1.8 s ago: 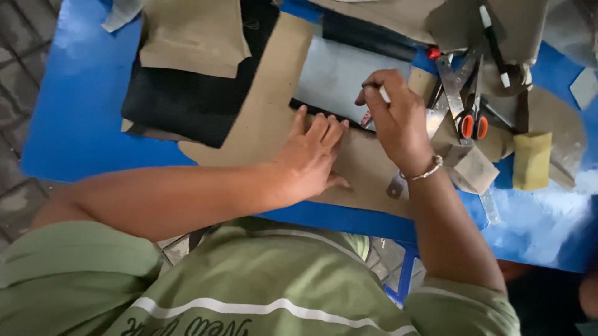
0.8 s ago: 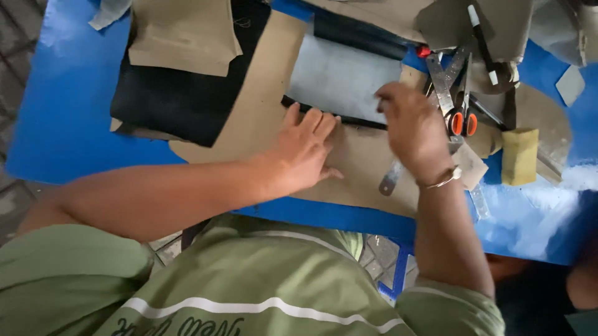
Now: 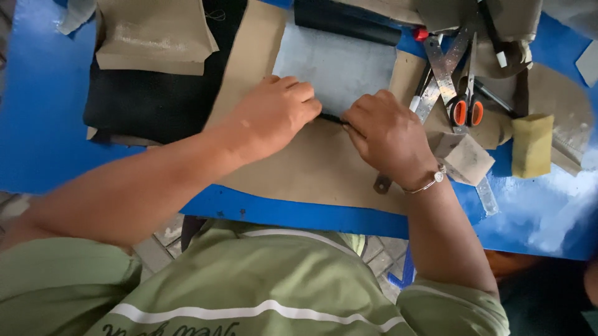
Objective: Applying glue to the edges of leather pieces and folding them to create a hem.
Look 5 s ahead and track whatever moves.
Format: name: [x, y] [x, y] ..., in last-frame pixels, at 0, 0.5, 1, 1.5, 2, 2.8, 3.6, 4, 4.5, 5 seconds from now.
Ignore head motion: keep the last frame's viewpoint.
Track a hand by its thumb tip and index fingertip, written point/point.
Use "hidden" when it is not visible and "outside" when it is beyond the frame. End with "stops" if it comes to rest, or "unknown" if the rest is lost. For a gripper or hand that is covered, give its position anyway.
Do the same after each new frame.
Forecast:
left hand: [306, 116]/[295, 121] [302, 108]/[305, 115] [311, 109]/[306, 107] [311, 102]/[309, 100] [285, 103]/[301, 108] [285, 100]/[310, 100] [306, 113]/[300, 115] [286, 107]/[298, 113] [283, 104]/[299, 111] [294, 105]/[303, 105]
right hand: [349, 121]/[356, 127] [352, 120]/[353, 125] [346, 118]/[350, 113] [352, 115]/[352, 114] [355, 115]/[353, 109] [362, 110]/[353, 109] [347, 120]/[354, 123] [352, 121]/[353, 124] [355, 111]/[352, 118] [349, 116]/[350, 114]

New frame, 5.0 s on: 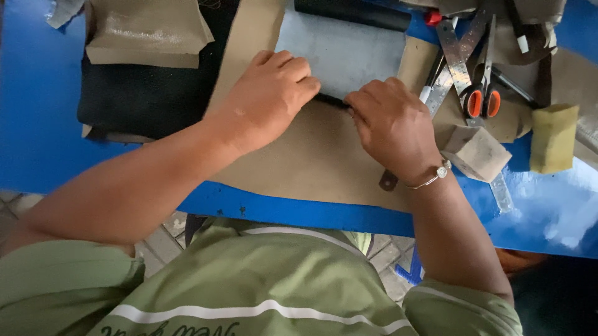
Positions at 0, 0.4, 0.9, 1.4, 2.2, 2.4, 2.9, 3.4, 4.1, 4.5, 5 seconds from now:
black leather piece with grey backing: [341, 47] [342, 47] [342, 46] [342, 47] [343, 45] [343, 45] [342, 47] [337, 46] [357, 45] [326, 47] [342, 41]
small white and red glue tube: hidden hidden hidden hidden hidden hidden hidden hidden [270, 44] [347, 71] [272, 60]
left hand: [293, 97]/[302, 97] [287, 95]/[296, 100] [284, 91]/[297, 99] [269, 99]/[290, 108] [278, 93]/[299, 88] [296, 86]/[295, 88] [295, 94]/[310, 93] [335, 132]/[333, 93] [319, 134]/[326, 97] [339, 149]/[333, 96] [337, 153]/[331, 108]
right hand: [352, 109]/[352, 105] [358, 107]/[349, 101] [353, 107]/[350, 98] [353, 104]/[353, 109] [356, 104]/[353, 99] [356, 106]/[355, 102] [369, 97]/[358, 100] [356, 98]/[360, 83] [263, 23]/[254, 6] [347, 51]/[342, 43] [263, 45]/[258, 33]

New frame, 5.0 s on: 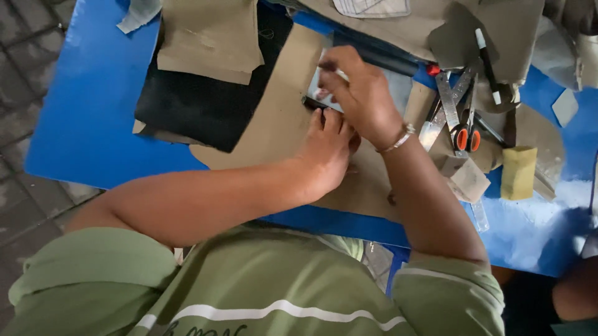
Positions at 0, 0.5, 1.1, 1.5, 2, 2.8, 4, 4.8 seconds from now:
left hand: [354, 169]/[353, 131] [352, 163]/[354, 125] [350, 129]/[347, 121] [354, 128]/[349, 123] [349, 133]/[345, 126] [368, 186]/[372, 148] [357, 187]/[360, 135] [360, 185]/[363, 132]
right hand: [325, 74]/[321, 65] [423, 102]/[421, 97] [382, 139]/[387, 129] [383, 140]/[383, 127] [381, 140]/[384, 134] [381, 142]/[388, 138] [382, 139]/[383, 131] [382, 142]/[391, 138]

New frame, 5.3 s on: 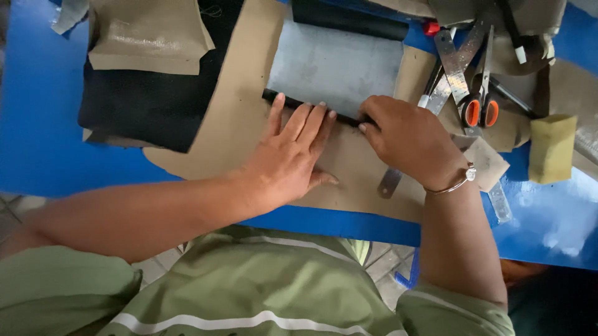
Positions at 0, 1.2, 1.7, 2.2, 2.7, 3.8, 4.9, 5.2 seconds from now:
small white and red glue tube: hidden [375, 105] [349, 103] [343, 105] [379, 104] [279, 83] hidden hidden
left hand: [333, 180]/[331, 116] [340, 182]/[342, 123] [340, 186]/[342, 125] [338, 186]/[339, 126] [341, 185]/[344, 124] [332, 175]/[332, 139] [308, 110]/[304, 119] [302, 111]/[302, 120]
right hand: [360, 129]/[371, 121] [361, 106]/[355, 75] [344, 99]/[345, 82] [337, 103]/[338, 86] [368, 101]/[372, 96] [266, 76]/[267, 62] [348, 122]/[356, 124] [350, 120]/[358, 127]

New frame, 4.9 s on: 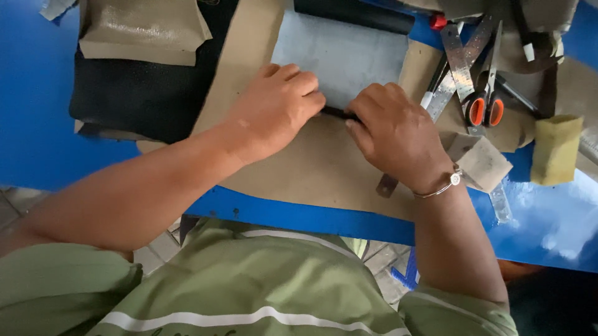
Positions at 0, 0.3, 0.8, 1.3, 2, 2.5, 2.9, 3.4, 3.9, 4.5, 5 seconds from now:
left hand: [309, 103]/[304, 112] [303, 103]/[302, 114] [294, 101]/[305, 111] [292, 95]/[312, 98] [301, 100]/[291, 94] [293, 98]/[276, 92] [280, 94]/[276, 90] [292, 72]/[282, 63] [287, 96]/[281, 94] [271, 91]/[282, 82] [281, 93]/[269, 105]
right hand: [350, 117]/[358, 119] [352, 114]/[360, 122] [354, 120]/[355, 115] [361, 110]/[358, 117] stops

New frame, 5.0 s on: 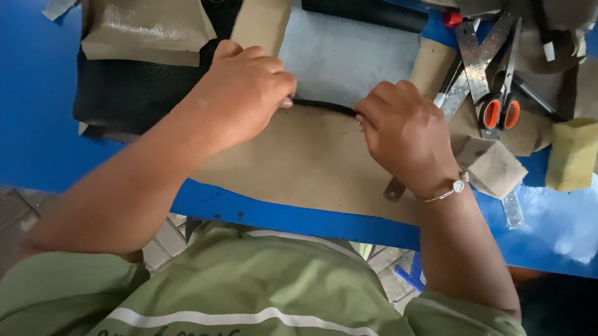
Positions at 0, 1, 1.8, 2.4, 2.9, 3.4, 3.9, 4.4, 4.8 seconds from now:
black leather piece with grey backing: [350, 53] [347, 58] [346, 56] [345, 53] [346, 54] [343, 56] [328, 52] [335, 47] [335, 54]
small white and red glue tube: hidden hidden hidden hidden hidden hidden [344, 69] [287, 75] [363, 98]
left hand: [284, 95]/[272, 106] [315, 118]/[331, 104] [322, 140]/[360, 107] [337, 145]/[364, 113] [349, 152]/[368, 112] [348, 151]/[369, 107] [327, 134]/[365, 107] [315, 133]/[320, 101] [321, 135]/[311, 109]
right hand: [363, 114]/[360, 113] [363, 116]/[369, 124] [375, 117]/[380, 107] [383, 122]/[386, 110] [390, 119]/[396, 110] [387, 118]/[399, 113] [356, 13]/[336, 44] [282, 31]/[286, 58] [377, 60]/[361, 77]

